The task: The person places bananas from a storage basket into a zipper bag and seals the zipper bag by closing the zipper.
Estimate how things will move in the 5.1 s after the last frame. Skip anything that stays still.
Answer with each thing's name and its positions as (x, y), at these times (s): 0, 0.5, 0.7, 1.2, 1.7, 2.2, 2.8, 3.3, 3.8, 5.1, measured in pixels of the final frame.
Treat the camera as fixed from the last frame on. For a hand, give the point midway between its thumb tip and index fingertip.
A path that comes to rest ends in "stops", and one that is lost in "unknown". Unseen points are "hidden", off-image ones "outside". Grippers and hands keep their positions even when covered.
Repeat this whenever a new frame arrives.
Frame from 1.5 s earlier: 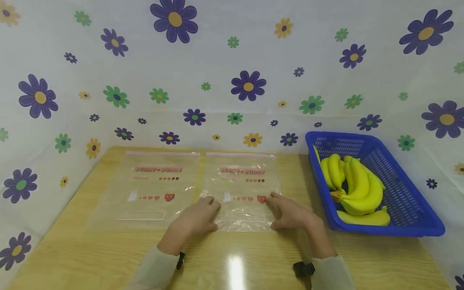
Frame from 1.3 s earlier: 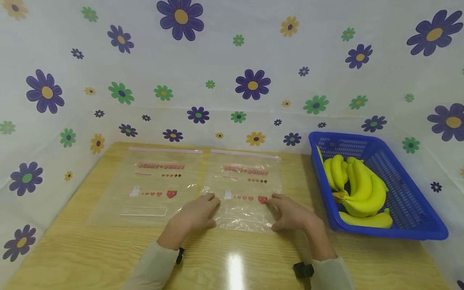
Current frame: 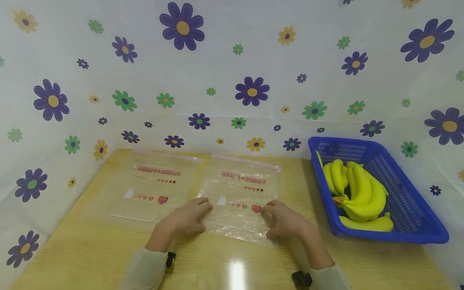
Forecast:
clear zipper bag with pink strawberry print: (239, 197) (239, 196) (239, 196) (240, 199) (242, 202) (241, 203) (243, 205) (243, 204) (246, 201) (243, 196)
left hand: (204, 212) (203, 211) (202, 211) (206, 217) (205, 213) (211, 219) (215, 222) (222, 225) (218, 224) (212, 221)
right hand: (254, 218) (253, 220) (252, 220) (256, 213) (256, 212) (258, 214) (260, 213) (261, 214) (262, 209) (261, 213)

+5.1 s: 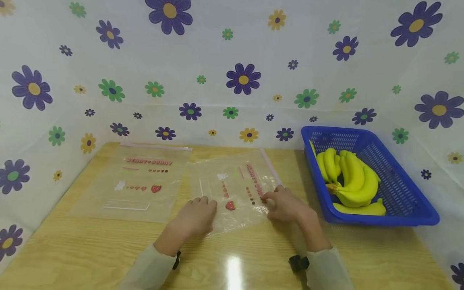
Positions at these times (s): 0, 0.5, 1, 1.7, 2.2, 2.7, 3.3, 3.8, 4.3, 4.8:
clear zipper bag with pink strawberry print: (236, 188) (234, 185) (232, 184) (229, 185) (228, 182) (226, 179) stops
left hand: (205, 213) (203, 209) (198, 204) (193, 200) (192, 198) (190, 196) (186, 196) (190, 198) (192, 198) (232, 189)
right hand: (255, 204) (254, 206) (250, 207) (251, 207) (253, 201) (250, 199) (245, 199) (244, 199) (251, 196) (263, 191)

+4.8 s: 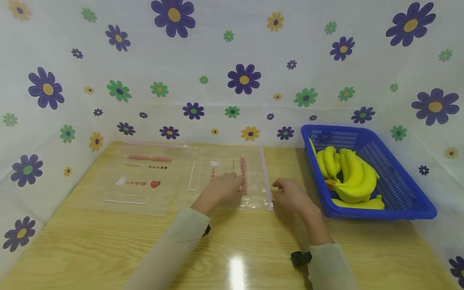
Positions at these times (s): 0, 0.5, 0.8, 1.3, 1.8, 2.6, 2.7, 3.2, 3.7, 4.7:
left hand: (234, 186) (257, 190) (257, 191) (253, 189) (246, 188) (243, 192) (243, 189) (240, 182) (239, 183) (253, 178)
right hand: (263, 188) (272, 186) (272, 185) (270, 185) (257, 181) (248, 183) (248, 184) (247, 181) (249, 179) (255, 178)

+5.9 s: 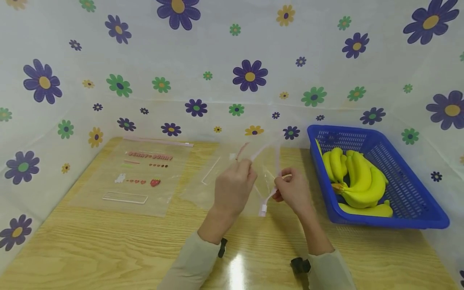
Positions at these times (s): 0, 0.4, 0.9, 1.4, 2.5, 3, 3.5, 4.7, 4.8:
clear zipper bag with pink strawberry print: (230, 175) (224, 180) (226, 179) (226, 179) (228, 172) (227, 177) (225, 179) (228, 185) (228, 185)
left hand: (240, 169) (251, 173) (246, 172) (242, 172) (222, 162) (217, 167) (210, 167) (218, 164) (216, 162)
right hand: (268, 176) (259, 174) (261, 176) (258, 179) (262, 177) (258, 180) (259, 178) (255, 171) (256, 170)

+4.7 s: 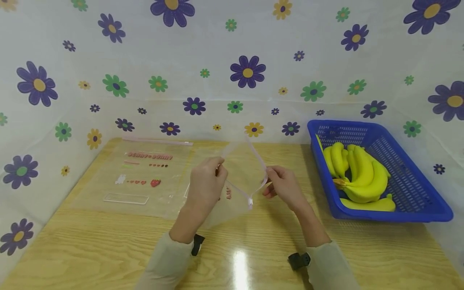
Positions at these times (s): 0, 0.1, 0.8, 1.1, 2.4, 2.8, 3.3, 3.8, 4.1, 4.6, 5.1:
bunch of yellow bananas: (367, 177) (367, 177) (367, 177) (367, 177) (370, 170) (362, 166) (351, 164) (355, 164) (359, 150) (340, 142) (298, 156)
right hand: (255, 169) (256, 168) (288, 158) (317, 158) (326, 174) (331, 164) (337, 174) (348, 173) (351, 166) (337, 156) (311, 158)

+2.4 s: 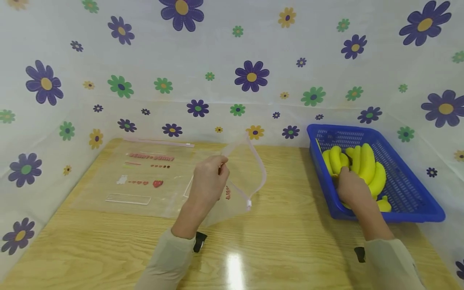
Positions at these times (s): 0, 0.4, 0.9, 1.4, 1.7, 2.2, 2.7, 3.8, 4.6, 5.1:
clear zipper bag with pink strawberry print: (228, 182) (227, 181) (227, 182) (226, 180) (225, 180) (225, 180) (224, 180) (216, 181) stops
bunch of yellow bananas: (368, 172) (362, 167) (351, 166) (355, 166) (358, 153) (342, 145) (303, 157) (270, 186) (261, 182) (255, 181)
right hand: (325, 176) (331, 166) (336, 176) (347, 174) (350, 168) (337, 158) (313, 159) (284, 173) (272, 172) (266, 175)

